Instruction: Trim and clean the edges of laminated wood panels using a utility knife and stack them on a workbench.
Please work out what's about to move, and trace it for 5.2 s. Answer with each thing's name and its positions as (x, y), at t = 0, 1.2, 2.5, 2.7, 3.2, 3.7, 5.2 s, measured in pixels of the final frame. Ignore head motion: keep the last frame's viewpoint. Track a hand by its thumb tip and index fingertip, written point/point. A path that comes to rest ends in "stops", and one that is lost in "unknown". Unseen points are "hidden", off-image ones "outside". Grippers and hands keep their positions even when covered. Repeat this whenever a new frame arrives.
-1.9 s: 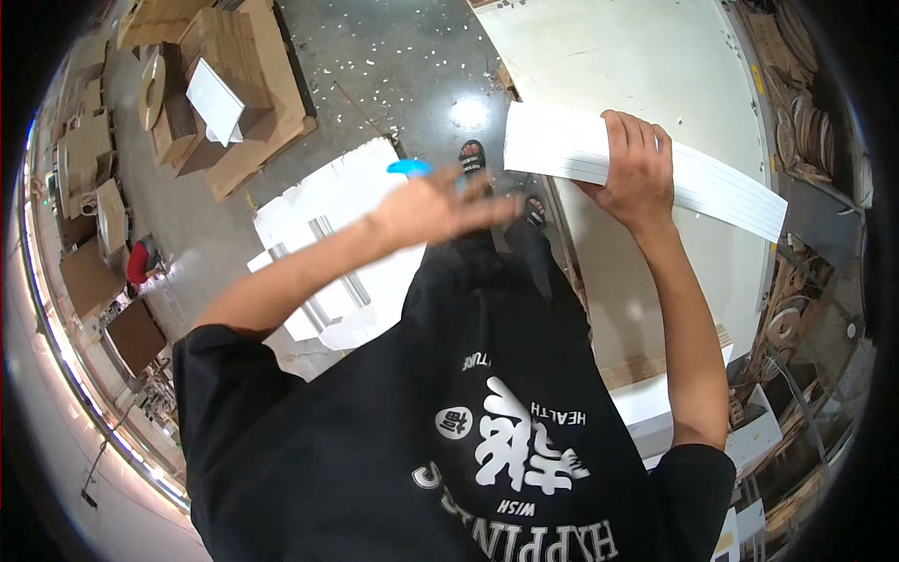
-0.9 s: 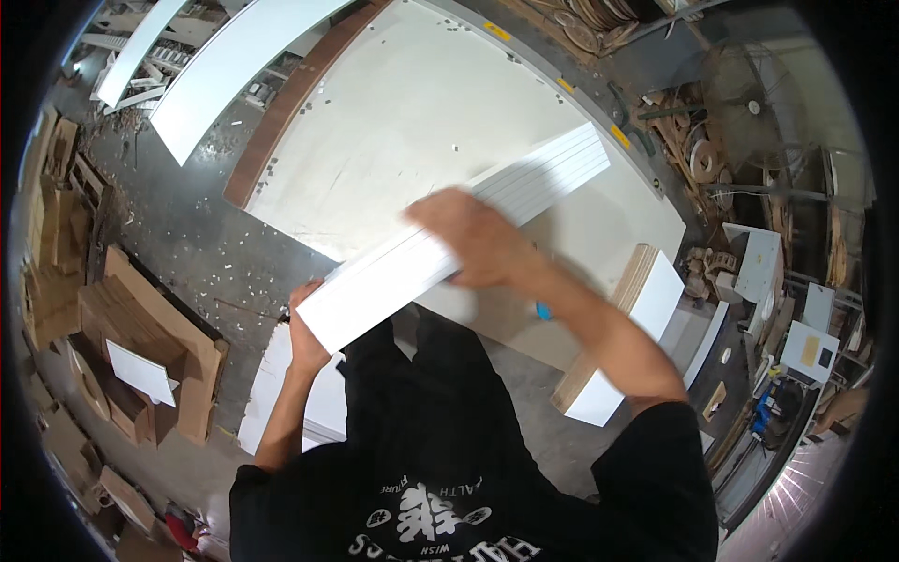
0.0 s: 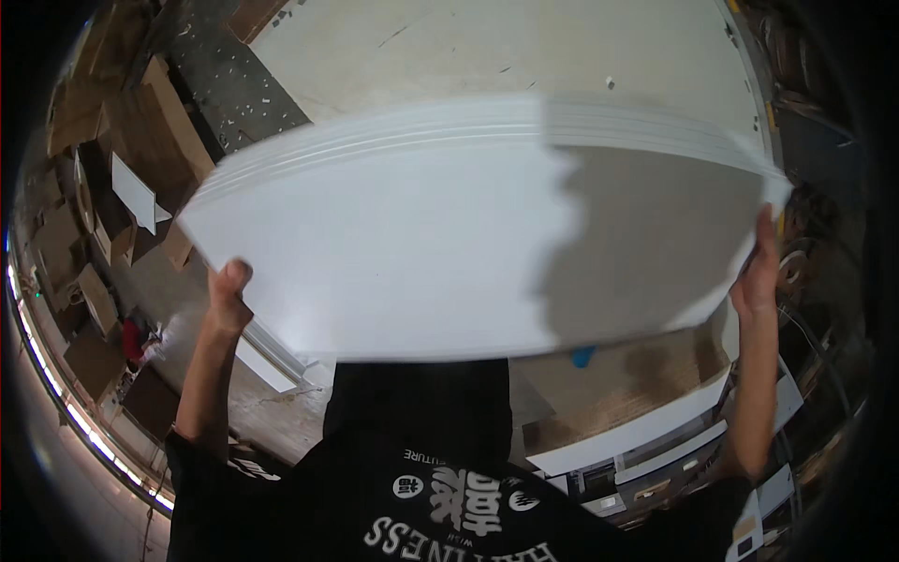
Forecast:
blue utility knife: (582, 357) (582, 357) (582, 357) (582, 357) (582, 357) (582, 357) (169, 295)
stack of white laminated chipboard panels: (471, 225) (510, 230) (514, 234) (514, 239) (521, 243) (540, 254) (491, 291)
left hand: (240, 265)/(256, 236) (262, 185)/(292, 200) (218, 326)/(225, 199) (274, 337)/(219, 206) (297, 290)/(248, 205) (488, 291)/(489, 276) (212, 236)/(230, 182)
right hand: (772, 214)/(746, 192) (698, 197)/(680, 196) (758, 258)/(761, 208) (760, 262)/(761, 211) (407, 347)/(477, 176) (321, 291)/(306, 199) (334, 302)/(318, 208)

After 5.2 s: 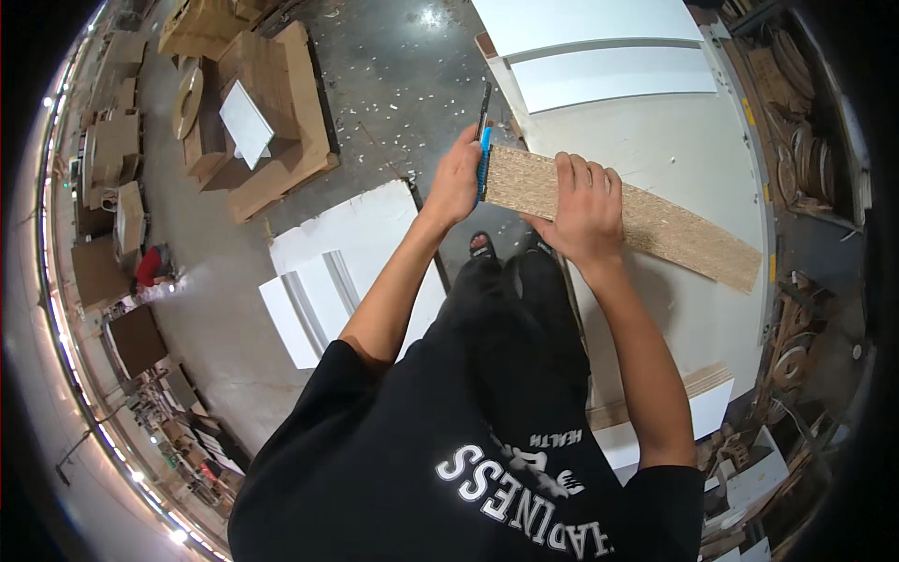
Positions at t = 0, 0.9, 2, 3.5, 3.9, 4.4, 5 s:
blue utility knife: (485, 143) (473, 158) (461, 217) (460, 210) (461, 209) (470, 160) (460, 110)
left hand: (474, 145)/(486, 127) (469, 151)/(478, 139) (462, 230)/(463, 196) (455, 221)/(460, 192) (456, 220)/(462, 188) (463, 177)/(465, 148) (449, 125)/(452, 107)

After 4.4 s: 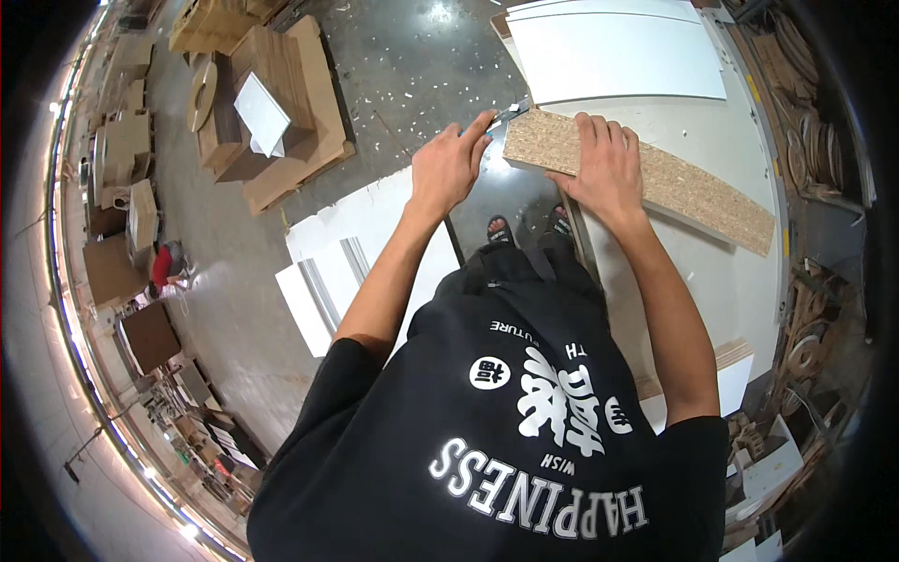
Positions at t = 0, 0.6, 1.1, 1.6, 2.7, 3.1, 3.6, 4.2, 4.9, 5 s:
blue utility knife: (496, 121) (483, 79) (499, 123) (517, 67) (597, 115) (616, 129) stops
stack of white laminated chipboard panels: (649, 173) (652, 174) (652, 177) (660, 182) (663, 180) (679, 189) (656, 217) (659, 295) (651, 428) (648, 423)
left hand: (488, 141)/(489, 114) (473, 95)/(474, 79) (481, 142)/(489, 114) (500, 75)/(499, 65) (534, 94)/(553, 124) (499, 90)/(521, 100) (484, 125)/(491, 126) (463, 253)/(477, 252) (550, 430)/(567, 423) (547, 437)/(565, 427)
right hand: (558, 172)/(583, 116) (556, 172)/(582, 118) (551, 173)/(578, 119) (548, 174)/(574, 124) (561, 172)/(597, 118) (688, 223)/(729, 207) (748, 245)/(745, 218) (772, 260)/(754, 254) (772, 383)/(755, 377) (776, 369)/(764, 357)

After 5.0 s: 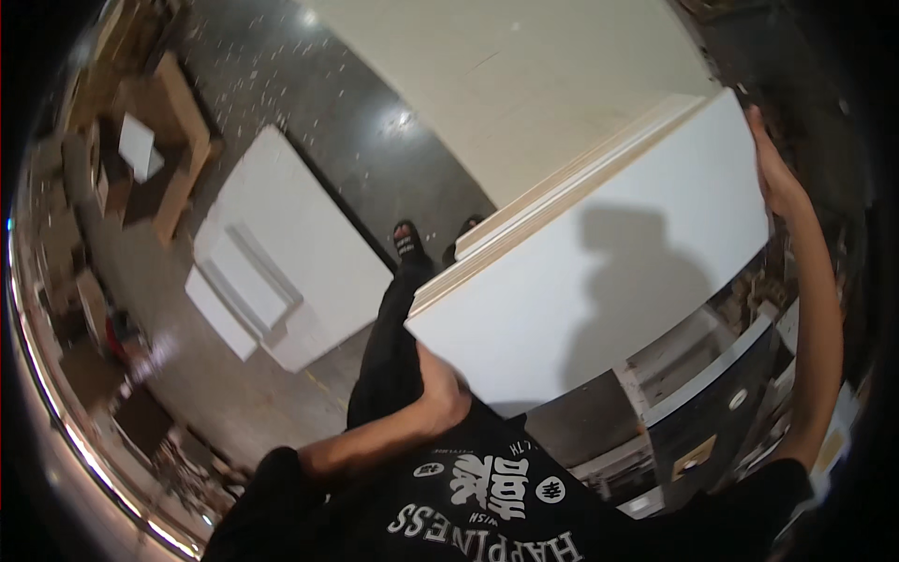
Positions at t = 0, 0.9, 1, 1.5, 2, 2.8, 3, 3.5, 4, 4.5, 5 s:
stack of white laminated chipboard panels: (597, 267) (667, 233) (673, 231) (641, 242) (651, 232) stops
left hand: (418, 322)/(456, 307) (502, 275)/(506, 273) (505, 278)/(507, 271) (546, 206)/(548, 216) (520, 179)/(527, 187) (271, 20)/(277, 27) outside outside outside outside outside
right hand: (750, 105)/(730, 125) (759, 129)/(754, 137) (762, 129)/(756, 137) (654, 345)/(617, 318) (665, 373)/(676, 368) outside outside outside outside outside outside

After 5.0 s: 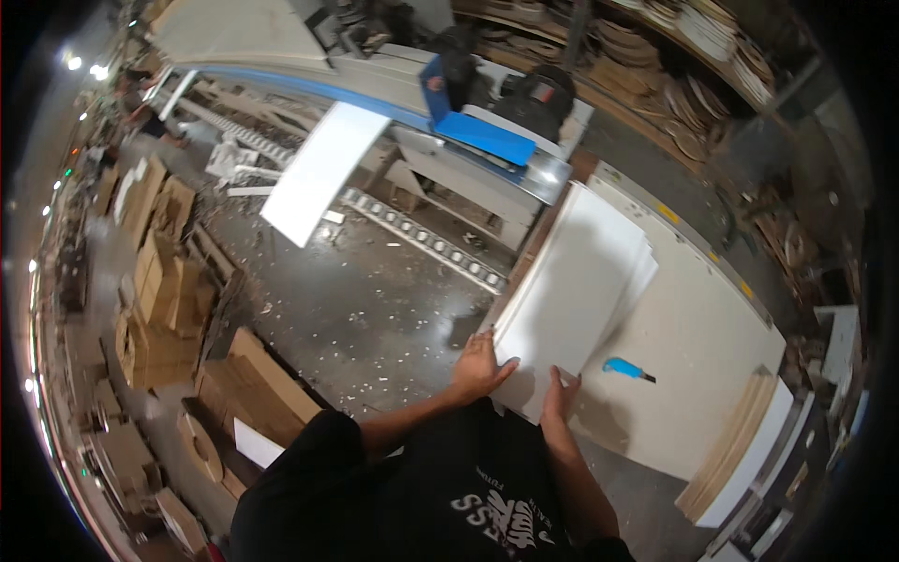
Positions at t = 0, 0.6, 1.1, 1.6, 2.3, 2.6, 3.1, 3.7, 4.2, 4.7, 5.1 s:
blue utility knife: (628, 370) (628, 370) (628, 370) (639, 366) (680, 397) (765, 450) (699, 409) (638, 397) stops
bunch of white laminated panels: (573, 295) (560, 301) (552, 303) (570, 325) (553, 301) (549, 289) (522, 277) (554, 301) (563, 325) (548, 374) (572, 380)
single white laminated panel: (323, 171) (375, 196) (456, 224) (610, 306) (646, 345) (632, 336) (586, 314) (668, 372) (648, 378) (590, 385) (688, 416)
left hand: (509, 355)/(481, 325) (319, 195)/(303, 207) (376, 216)/(367, 229) (465, 288)/(457, 301) (499, 327)/(480, 308) (488, 311)/(467, 293) (461, 299)/(431, 282) (504, 333)/(468, 314) (527, 383)/(493, 367) (555, 390)/(541, 347) (603, 310)/(600, 262)
right hand: (551, 367)/(576, 366) (566, 371)/(575, 373) (556, 366)/(567, 364) (612, 358)/(631, 354) (672, 399)/(679, 385) (746, 455)/(760, 449) (675, 422)/(689, 410) (551, 380)/(552, 375) (559, 405)/(561, 399) (582, 476)/(587, 473) (525, 478)/(522, 474)

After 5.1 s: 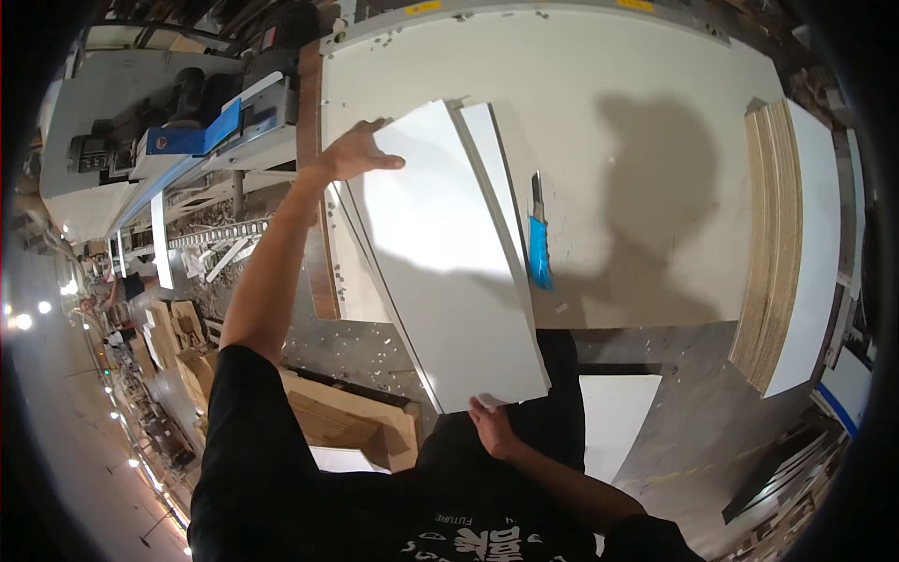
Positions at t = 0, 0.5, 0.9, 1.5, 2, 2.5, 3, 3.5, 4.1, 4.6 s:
blue utility knife: (538, 236) (538, 236) (538, 236) (538, 236) (538, 236) (538, 236) (538, 236) (538, 236) (538, 236) (573, 199)
bunch of white laminated panels: (447, 260) (520, 294) (539, 293) (730, 286) (786, 235) (808, 266) (814, 253) (791, 231) (829, 259) (820, 253)
single white laminated panel: (447, 260) (517, 299) (536, 304) (750, 342) (812, 280) (827, 303) (834, 305) (820, 289) (843, 328) (836, 325)
left hand: (406, 164)/(385, 119) (458, 229)/(411, 193) (465, 247)/(436, 211) (563, 289)/(511, 192) (764, 293)/(724, 207) (759, 327)/(739, 260) (773, 314)/(763, 264) (788, 317)/(776, 269) (793, 326)/(801, 241) (591, 208)/(549, 213)
right hand: (472, 397)/(472, 393) (603, 403)/(592, 391) (618, 400)/(616, 385) (803, 406)/(813, 380) (841, 296)/(845, 270) (850, 316)/(856, 284) (860, 310)/(862, 282) (853, 292)/(854, 268) unknown

